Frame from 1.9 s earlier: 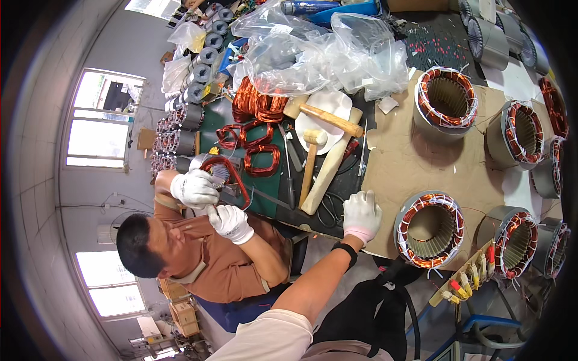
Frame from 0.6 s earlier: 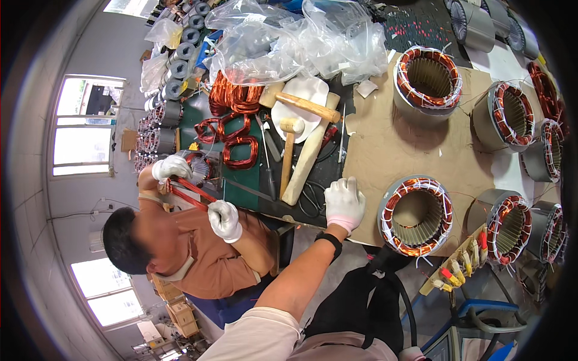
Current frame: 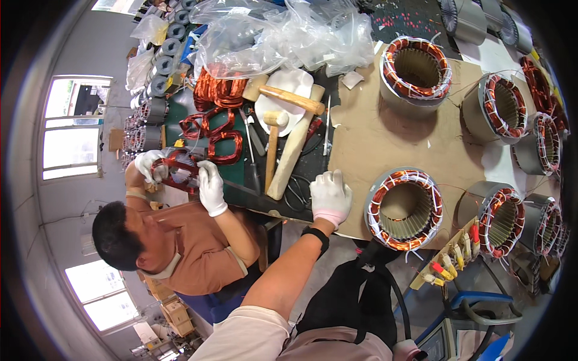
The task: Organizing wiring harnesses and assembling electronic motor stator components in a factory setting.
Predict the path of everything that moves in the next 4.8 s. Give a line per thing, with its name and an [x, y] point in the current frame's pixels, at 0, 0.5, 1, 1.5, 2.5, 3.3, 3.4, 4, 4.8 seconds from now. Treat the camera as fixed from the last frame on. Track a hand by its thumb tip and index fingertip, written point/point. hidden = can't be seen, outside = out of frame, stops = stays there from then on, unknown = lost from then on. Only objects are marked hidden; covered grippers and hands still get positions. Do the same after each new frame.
test board with red and yellow clips and wire harness: [449, 257] [449, 257] [449, 257] [449, 257] [422, 263] [401, 255] [399, 260] [400, 357] [503, 346]
black test cable with clip end: [375, 255] [375, 255] [375, 255] [375, 255] [375, 255] [375, 255] [375, 255] [375, 255] [311, 230]
left hand: [345, 186]/[339, 178] [342, 185]/[338, 176] [341, 184]/[336, 175] [326, 194]/[326, 183] [385, 253]/[400, 237] [391, 250]/[400, 239] [391, 256]/[399, 244] [371, 355]/[399, 334] [331, 199]/[330, 194]
right hand: [387, 344]/[392, 342] [389, 358]/[392, 356] [372, 359]/[377, 357] [368, 341]/[373, 341] [433, 300]/[466, 283] [394, 277]/[408, 258] [392, 280]/[410, 261] outside/[409, 345] unknown

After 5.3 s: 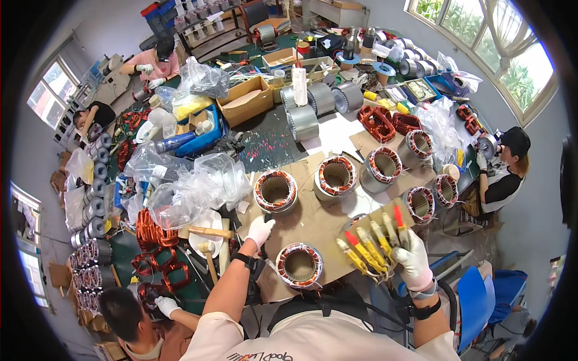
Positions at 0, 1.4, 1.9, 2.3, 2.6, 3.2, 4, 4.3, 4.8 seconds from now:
test board with red and yellow clips and wire harness: [375, 242] [325, 258] [323, 260] [323, 246] [317, 241] [319, 241] [317, 241] [319, 237] [324, 230]
black test cable with clip end: [266, 231] [267, 214] stops
left hand: [271, 222]/[268, 226] [301, 219]/[304, 213] [309, 225]/[311, 223] [284, 209]/[285, 201] [293, 211]/[295, 209] [292, 210]/[295, 210] [288, 217]/[290, 212] [296, 233]/[299, 238] [298, 227]/[305, 230]
right hand: [391, 251]/[388, 228] [339, 227]/[335, 221] [332, 222]/[332, 216] [331, 217]/[335, 202] [325, 223]/[331, 200] [327, 224]/[335, 198] [325, 223]/[332, 198] [325, 219]/[332, 195] [319, 241]/[314, 249]

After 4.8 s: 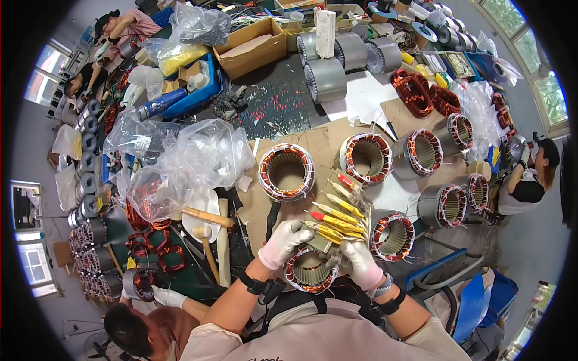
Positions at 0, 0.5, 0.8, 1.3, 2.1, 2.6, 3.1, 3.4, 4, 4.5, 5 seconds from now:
test board with red and yellow clips and wire harness: [339, 215] [337, 210] [335, 209] [335, 211] [329, 210] [328, 211] [326, 213] [331, 208] [326, 202] stops
left hand: [313, 230]/[320, 228] [294, 199]/[297, 197] [301, 207]/[300, 202] [312, 232]/[316, 224] [296, 192]/[299, 193] [315, 183]/[315, 183] [318, 183]/[318, 181] [307, 174]/[307, 166] stops
right hand: [337, 246]/[329, 252] [337, 229]/[331, 212] [335, 229]/[330, 212] [333, 236]/[323, 229] [345, 211]/[345, 189] [344, 210]/[347, 189] [344, 212]/[346, 193] [347, 205]/[347, 187] [348, 192]/[345, 173] stops

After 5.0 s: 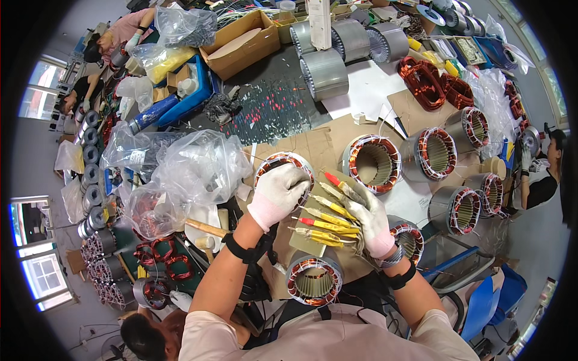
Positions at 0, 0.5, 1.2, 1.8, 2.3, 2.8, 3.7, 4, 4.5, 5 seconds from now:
left hand: [305, 185]/[305, 181] [292, 171]/[293, 165] [297, 161]/[297, 155] [300, 151]/[300, 127] [297, 127]/[282, 92] [289, 175]/[296, 163] [287, 215]/[293, 203] [278, 212]/[272, 200] [307, 238]/[314, 231] [305, 247]/[302, 240]
right hand: [351, 203]/[346, 183] [349, 201]/[344, 182] [348, 203]/[345, 182] [350, 204]/[345, 182] [348, 206]/[346, 183] [347, 217]/[351, 180] [344, 223]/[349, 181] [348, 221]/[350, 181] [359, 241]/[363, 221] [340, 227]/[327, 212]

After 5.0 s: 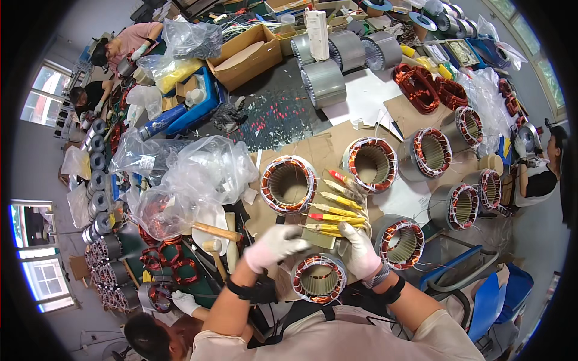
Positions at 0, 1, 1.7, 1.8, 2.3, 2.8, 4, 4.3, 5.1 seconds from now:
left hand: [309, 244]/[306, 239] [297, 193]/[298, 189] [290, 212]/[296, 202] [292, 211]/[294, 206] [298, 206]/[300, 202] [298, 192]/[307, 189] [343, 341]/[360, 327] outside outside
right hand: [342, 223]/[330, 210] [340, 222]/[325, 214] [343, 220]/[327, 209] [345, 220]/[329, 210] [346, 220]/[329, 211] [348, 219]/[331, 211] [357, 226]/[338, 231] [383, 245]/[364, 243] [396, 334]/[392, 330]

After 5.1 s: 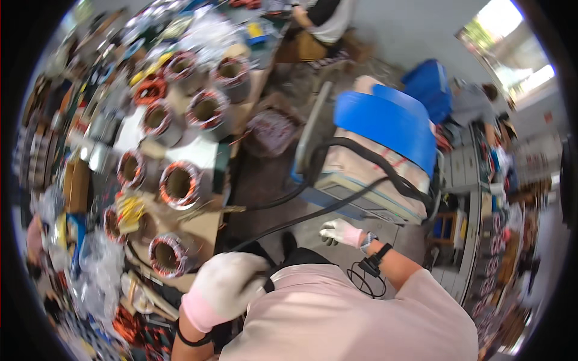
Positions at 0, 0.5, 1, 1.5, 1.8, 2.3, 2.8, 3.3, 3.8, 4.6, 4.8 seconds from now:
left hand: [256, 279]/[260, 268] [248, 267]/[250, 262] [237, 269]/[240, 265] [230, 289]/[232, 288] [217, 296]/[215, 294] [188, 283]/[182, 281] [178, 273]/[176, 273] [179, 274]/[175, 272] [179, 273]/[175, 272] [180, 273]/[175, 273] [183, 275]/[176, 274]
right hand: [322, 232]/[321, 233] [364, 210]/[365, 209] [333, 221]/[335, 219] [315, 230]/[319, 224] [313, 228]/[316, 223] [223, 204]/[216, 190] [187, 192]/[171, 174] [188, 188]/[180, 175] stops

